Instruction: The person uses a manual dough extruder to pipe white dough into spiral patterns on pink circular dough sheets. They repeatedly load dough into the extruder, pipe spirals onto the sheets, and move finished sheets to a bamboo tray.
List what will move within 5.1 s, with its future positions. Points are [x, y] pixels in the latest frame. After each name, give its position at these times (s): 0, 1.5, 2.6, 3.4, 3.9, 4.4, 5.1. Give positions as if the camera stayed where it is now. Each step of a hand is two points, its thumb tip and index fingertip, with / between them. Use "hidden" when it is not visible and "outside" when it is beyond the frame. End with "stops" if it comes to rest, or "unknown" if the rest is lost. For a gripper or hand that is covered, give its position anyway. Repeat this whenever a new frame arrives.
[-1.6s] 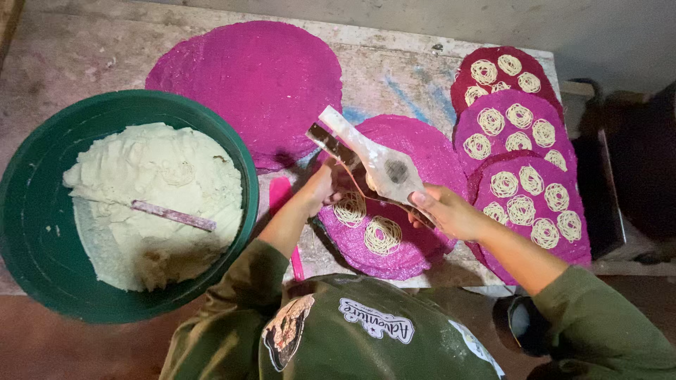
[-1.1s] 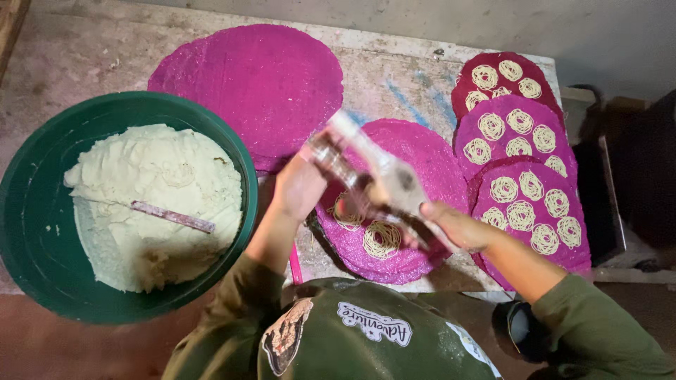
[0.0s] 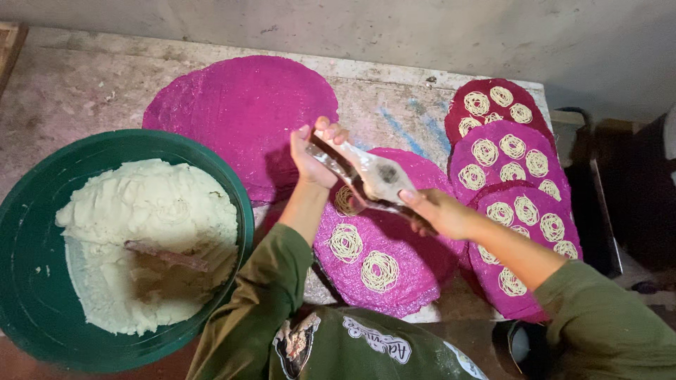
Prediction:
wooden dough extruder: [375, 179] [412, 163] [427, 150] [406, 206] [405, 203] [415, 199] [436, 188]
left hand: [306, 124]/[318, 129] [353, 96]/[367, 114] [381, 148]/[390, 127] [335, 147]/[353, 167] [333, 142]/[354, 163] [348, 150]/[371, 161] [378, 217]/[379, 188]
right hand: [405, 194]/[413, 222] [439, 180]/[439, 207] [455, 172]/[457, 193] [436, 223]/[433, 232] [434, 222]/[433, 217] [445, 217]/[452, 205] [456, 223]/[449, 214]

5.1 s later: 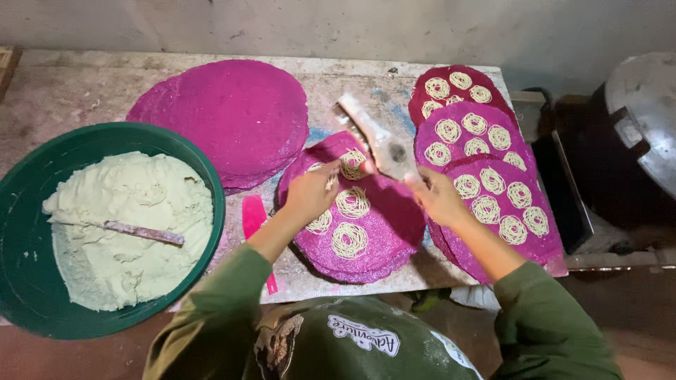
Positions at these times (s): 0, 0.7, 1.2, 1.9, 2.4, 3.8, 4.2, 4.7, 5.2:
wooden dough extruder: [388, 151] [185, 313] [94, 257] [24, 278] [25, 283] [54, 243] outside [19, 239] outside
flat dough knife: [119, 227] [119, 227] [126, 215] [136, 197] [70, 220] hidden [95, 217] [113, 232] [100, 224]
left hand: [338, 183]/[338, 158] [173, 293]/[188, 283] [69, 306]/[94, 310] [52, 312]/[37, 290] [43, 318]/[39, 296] [68, 266]/[47, 240] outside [16, 262]/outside outside
right hand: [407, 180]/[404, 176] [219, 303]/[233, 291] [127, 195]/[109, 194] [156, 205]/[166, 211] [75, 229]/[23, 221] [77, 249]/[62, 246] [97, 235]/[51, 225] [75, 258]/[63, 247] [64, 245]/[4, 209]

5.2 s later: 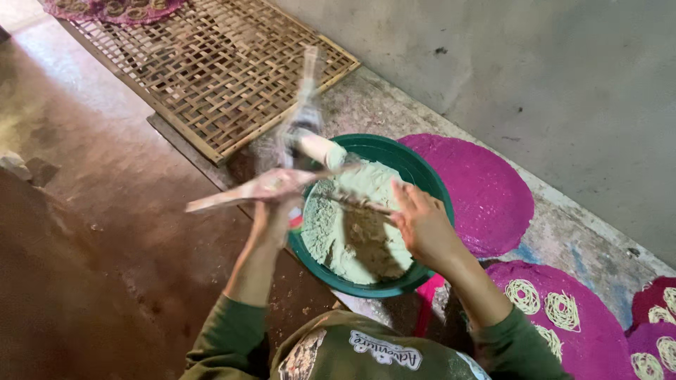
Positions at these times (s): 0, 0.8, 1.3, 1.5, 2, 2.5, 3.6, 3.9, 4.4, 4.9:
wooden dough extruder: [287, 164] [531, 345] outside outside outside [598, 371] [595, 365] [610, 360] outside [628, 379]
flat dough knife: [368, 205] [363, 222] stops
round pink sheet: [551, 332] [551, 332] [541, 341] [530, 338] [547, 336] stops
left hand: [299, 201]/[297, 182] [517, 377]/[541, 354] [494, 330]/[475, 280] [470, 333]/[464, 291] [565, 297]/[563, 270] [564, 275]/[576, 290] [543, 275]/[568, 291] [531, 336]/[535, 330] [597, 286]/[632, 312] [585, 279]/[596, 302]
right hand: [392, 218]/[392, 176] outside/[577, 342] outside outside outside outside outside outside outside outside

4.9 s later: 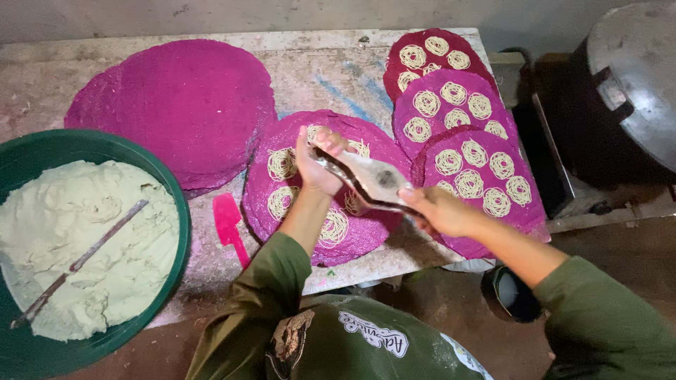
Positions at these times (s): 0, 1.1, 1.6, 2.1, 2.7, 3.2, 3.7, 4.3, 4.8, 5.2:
wooden dough extruder: [372, 183] [383, 156] [398, 180] [405, 162] [418, 147] [423, 135] [454, 182] [465, 193] stops
left hand: [301, 127]/[318, 142] [344, 163]/[350, 148] [329, 115]/[359, 123] [334, 104]/[352, 124] [347, 95]/[364, 110] [377, 128]/[386, 145] [326, 195]/[332, 192] [340, 207]/[336, 206] [341, 213]/[336, 212] [331, 210]/[327, 209]
right hand: [404, 191]/[415, 218] [414, 174]/[420, 189] [434, 186]/[438, 218] [433, 169]/[435, 186] [446, 158]/[447, 158] [448, 155]/[454, 149] [474, 214]/[452, 218] [480, 231]/[453, 229] stops

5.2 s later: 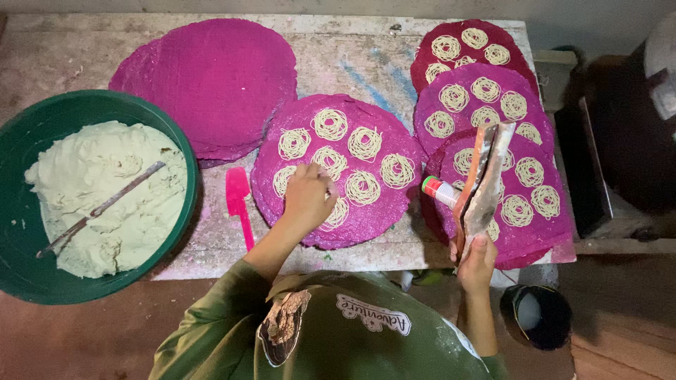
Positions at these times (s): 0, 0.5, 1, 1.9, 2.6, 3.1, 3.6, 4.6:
wooden dough extruder: [476, 194] [473, 194] [471, 194] [454, 189] [442, 192] [306, 139] [208, 134] [211, 132]
left hand: [332, 192]/[329, 192] [344, 193]/[339, 192] [329, 191]/[327, 188] [311, 202]/[320, 190] [308, 198]/[320, 172] [264, 209]/[252, 189] [263, 200]/[259, 191] [255, 186]/[250, 183]
right hand: [484, 237]/[460, 231] [481, 235]/[456, 232] [479, 235]/[456, 228] [465, 231]/[441, 227] [448, 238]/[429, 230] [312, 188]/[313, 176] [212, 161]/[210, 126] [395, 136]/[404, 129]

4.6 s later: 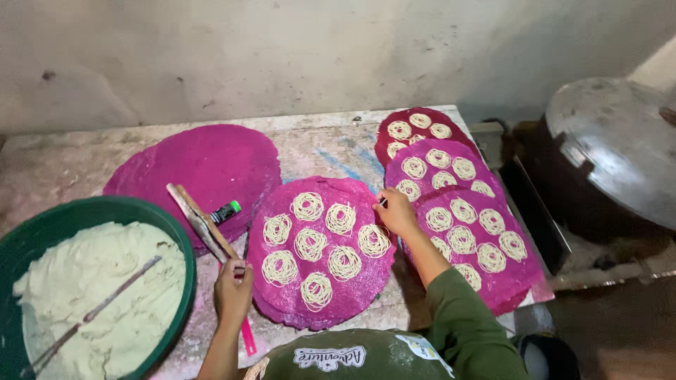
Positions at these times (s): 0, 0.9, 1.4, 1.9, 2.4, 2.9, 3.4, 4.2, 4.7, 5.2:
wooden dough extruder: [209, 225] [209, 225] [209, 225] [209, 225] [209, 225] [209, 225] [209, 225] [209, 225] [203, 221] [132, 139]
flat dough knife: [92, 315] [92, 315] [92, 315] [92, 315] [92, 315] [92, 315] [92, 315] [92, 315] [92, 315] [116, 296]
round pink sheet: [321, 251] [319, 247] [326, 239] [414, 153] [383, 156] stops
round pink sheet: [213, 179] [213, 179] [213, 179] [213, 179] [213, 179] [216, 172] [268, 115] [312, 240] [305, 245] [305, 245]
left hand: [250, 267]/[244, 266] [247, 265]/[245, 266] [256, 244]/[249, 246] [363, 151]/[356, 149] [283, 163]/[278, 148] [243, 175]/[242, 180] [270, 155]/[268, 150] [343, 281]/[338, 255] [197, 351]/[199, 326] [29, 348]/[21, 321]
right hand: [373, 205]/[378, 199] [366, 207]/[369, 195] [378, 194]/[381, 192] [454, 110]/[462, 99] [411, 131]/[419, 110] [382, 256]/[386, 240] [371, 281]/[387, 254] [385, 270]/[396, 248] [174, 223]/[163, 198] [147, 148]/[137, 143]

